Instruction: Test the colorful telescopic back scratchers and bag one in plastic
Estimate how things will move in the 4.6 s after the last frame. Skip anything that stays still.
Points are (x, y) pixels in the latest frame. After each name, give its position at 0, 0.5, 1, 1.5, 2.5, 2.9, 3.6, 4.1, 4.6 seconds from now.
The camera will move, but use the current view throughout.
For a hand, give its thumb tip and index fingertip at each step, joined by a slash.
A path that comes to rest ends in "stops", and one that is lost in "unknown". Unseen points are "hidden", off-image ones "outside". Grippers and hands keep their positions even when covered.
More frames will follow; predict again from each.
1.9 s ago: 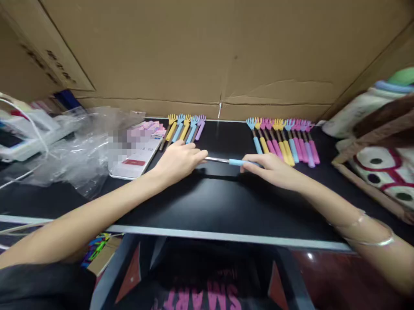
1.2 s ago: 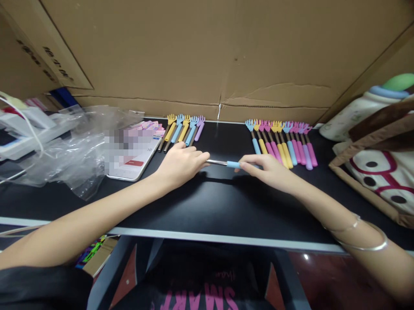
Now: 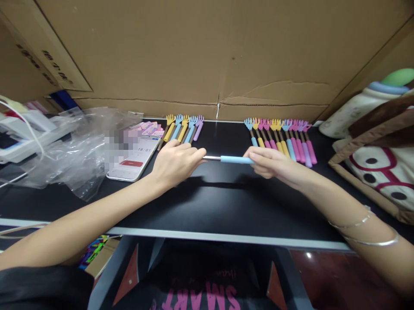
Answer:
blue telescopic back scratcher: (223, 158) (222, 156) (218, 154) (220, 158) (218, 153) (217, 157) (218, 155) (227, 150) (229, 152)
left hand: (205, 155)/(196, 159) (208, 157)/(196, 158) (204, 154)/(204, 152) (208, 156)/(209, 154) (205, 154)/(207, 152) (207, 156)/(207, 153) (208, 155)/(207, 152) (200, 152)/(199, 148) (196, 157)/(198, 147)
right hand: (247, 154)/(251, 163) (244, 151)/(245, 160) (242, 158)/(239, 156) (244, 156)/(244, 163) (244, 158)/(241, 155) (242, 161)/(238, 159) (243, 158)/(240, 161) (255, 151)/(252, 154) (256, 155)/(258, 157)

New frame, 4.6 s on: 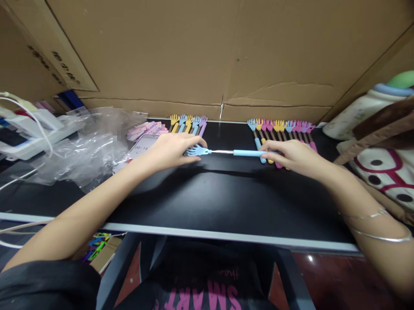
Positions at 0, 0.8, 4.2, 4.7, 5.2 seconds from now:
blue telescopic back scratcher: (233, 152) (228, 165) (228, 171) stops
left hand: (201, 157)/(203, 147) (191, 172)/(195, 160) (192, 173)/(196, 165) stops
right hand: (260, 155)/(261, 157) (254, 171)/(257, 169) unknown

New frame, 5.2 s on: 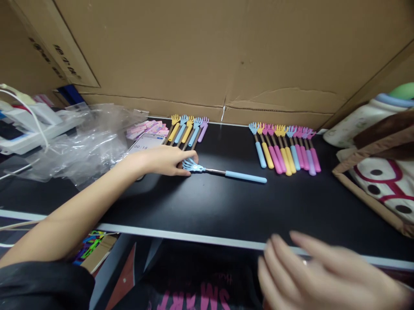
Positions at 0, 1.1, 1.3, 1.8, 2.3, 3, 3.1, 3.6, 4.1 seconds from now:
blue telescopic back scratcher: (225, 173) (232, 171) (235, 176) (238, 177) (238, 179) (235, 179) (234, 180) (236, 178) (251, 137)
left hand: (189, 173)/(193, 166) (197, 172)/(200, 164) (198, 176)/(201, 168) (201, 178)/(204, 169) (206, 179)/(206, 171) (217, 180)/(216, 176) (219, 182)/(215, 178) (219, 179)/(212, 175) (160, 121)/(157, 123)
right hand: (267, 272)/(251, 276) (244, 175)/(240, 172) (240, 179)/(236, 175) (243, 180)/(239, 179) (240, 182)/(241, 181) (233, 181)/(235, 179) (232, 183)/(234, 181) (234, 179)/(242, 179) (334, 156)/(339, 153)

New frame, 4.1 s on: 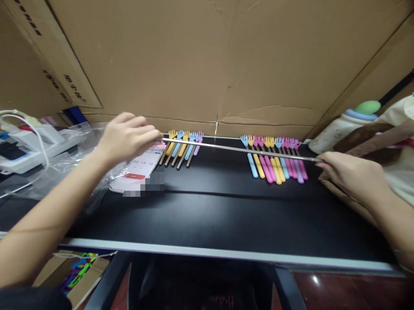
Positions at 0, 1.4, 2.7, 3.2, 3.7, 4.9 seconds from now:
blue telescopic back scratcher: (241, 150) (235, 173) (237, 178) (235, 162) (230, 156) (228, 154)
left hand: (158, 139)/(155, 140) (204, 165)/(199, 169) (216, 174)/(211, 179) (168, 155)/(159, 157) (122, 145)/(120, 152) (129, 142)/(117, 147)
right hand: (316, 165)/(321, 162) (238, 173)/(246, 174) (234, 179)/(241, 182) (288, 168)/(301, 172) (326, 169)/(329, 170) (315, 169)/(329, 169)

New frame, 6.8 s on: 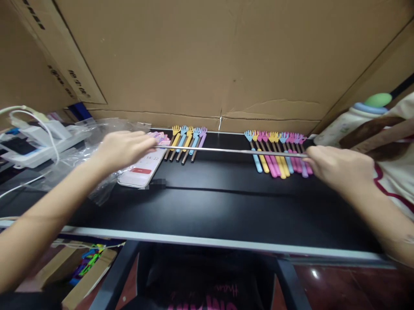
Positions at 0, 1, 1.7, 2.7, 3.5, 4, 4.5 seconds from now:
blue telescopic back scratcher: (235, 151) (239, 169) (238, 148) (239, 143) (237, 147) (243, 157) (237, 145)
left hand: (156, 149)/(150, 150) (219, 163)/(211, 166) (148, 136)/(141, 141) (140, 131)/(140, 137) (145, 134)/(133, 144) (193, 150)/(184, 153) (162, 139)/(151, 144)
right hand: (298, 157)/(315, 163) (235, 169)/(243, 170) (317, 161)/(319, 164) (329, 156)/(329, 157) (316, 156)/(326, 158) (277, 162)/(283, 163) (299, 153)/(311, 158)

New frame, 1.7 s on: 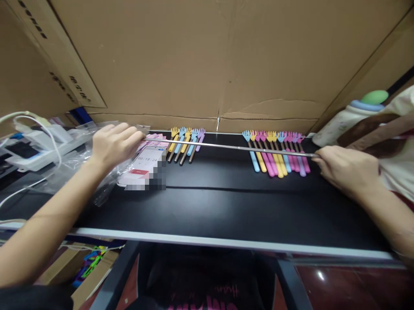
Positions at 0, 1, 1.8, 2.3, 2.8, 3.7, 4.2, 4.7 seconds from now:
blue telescopic back scratcher: (234, 147) (235, 142) (234, 147) (239, 157) (234, 145) (238, 166) (237, 150) (238, 164)
left hand: (146, 137)/(140, 143) (138, 133)/(138, 138) (143, 136)/(131, 146) (190, 151)/(181, 154) (160, 140)/(149, 146) (224, 162)/(215, 166) (143, 142)/(137, 144) (208, 162)/(203, 165)
right hand: (314, 159)/(317, 162) (326, 154)/(327, 155) (314, 155)/(324, 157) (274, 161)/(280, 162) (296, 152)/(309, 157) (232, 167)/(243, 169) (330, 159)/(331, 163) (241, 163)/(251, 167)

